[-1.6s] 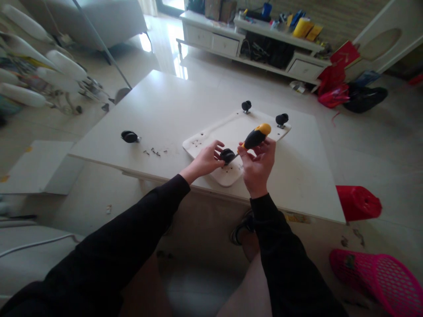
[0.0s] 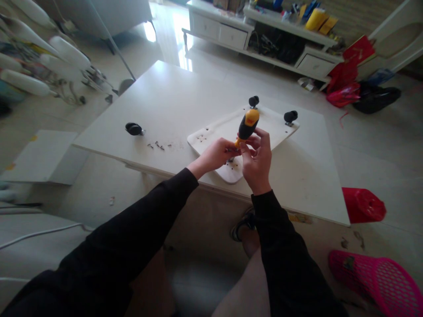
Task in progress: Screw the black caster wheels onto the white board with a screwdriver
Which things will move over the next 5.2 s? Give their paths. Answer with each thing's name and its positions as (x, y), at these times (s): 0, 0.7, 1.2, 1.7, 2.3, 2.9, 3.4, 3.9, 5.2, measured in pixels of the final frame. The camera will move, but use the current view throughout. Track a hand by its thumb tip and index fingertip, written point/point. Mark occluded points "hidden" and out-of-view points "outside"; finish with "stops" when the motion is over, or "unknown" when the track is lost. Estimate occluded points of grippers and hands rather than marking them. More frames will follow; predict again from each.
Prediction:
yellow and black screwdriver: (247, 129) (248, 127) (248, 124) (250, 128) (258, 133) (249, 121) stops
right hand: (240, 143)/(248, 129) (234, 143)/(249, 128) (240, 143)/(251, 128) (236, 142)/(251, 132) (237, 141)/(254, 136) (238, 142)/(252, 131) (235, 141)/(248, 132) stops

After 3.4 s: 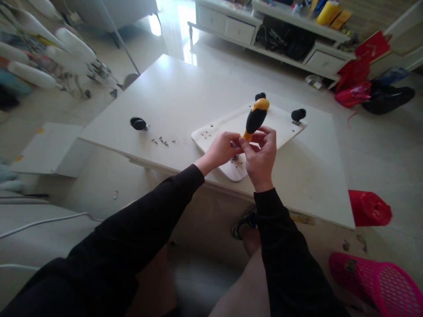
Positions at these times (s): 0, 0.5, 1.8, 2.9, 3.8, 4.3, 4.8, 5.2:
yellow and black screwdriver: (254, 121) (257, 121) (258, 120) (257, 120) (279, 119) (279, 120) (277, 122) (275, 123)
right hand: (241, 138)/(255, 129) (241, 138)/(256, 128) (241, 140)/(255, 128) (242, 139)/(257, 128) (256, 135)/(273, 127) (257, 135)/(275, 128) (255, 137)/(272, 131) (254, 138)/(270, 132)

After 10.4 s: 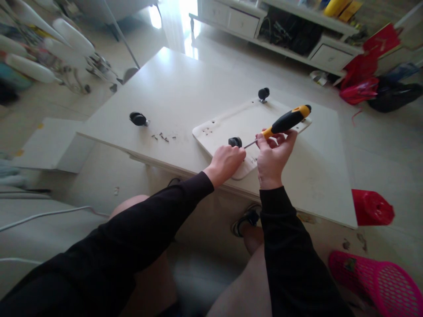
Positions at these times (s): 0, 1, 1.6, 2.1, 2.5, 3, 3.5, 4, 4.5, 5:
yellow and black screwdriver: (285, 122) (284, 122) (283, 121) (281, 121) (278, 126) (278, 127) (276, 127) (278, 129) (295, 132) (301, 136)
black caster wheel: (235, 143) (235, 143) (235, 143) (235, 143) (235, 143) (235, 143) (235, 143) (233, 142) (171, 105) (158, 114)
small metal screw: hidden hidden hidden (239, 152) (182, 119) (168, 139) hidden hidden hidden hidden
left hand: (237, 155)/(236, 156) (237, 154)/(237, 156) (234, 153)/(233, 154) (236, 150)/(233, 150) (181, 120)/(181, 123) (167, 134)/(167, 137) (196, 132)/(196, 130) (232, 152)/(231, 140) (178, 115)/(169, 108) (166, 123)/(153, 113)
right hand: (259, 135)/(277, 131) (259, 134)/(276, 130) (259, 134)/(275, 130) (257, 135)/(273, 130) (255, 136)/(271, 132) (255, 136)/(272, 134) (253, 136)/(270, 134) (254, 136)/(271, 135) (269, 133)/(294, 128) (276, 136)/(301, 129)

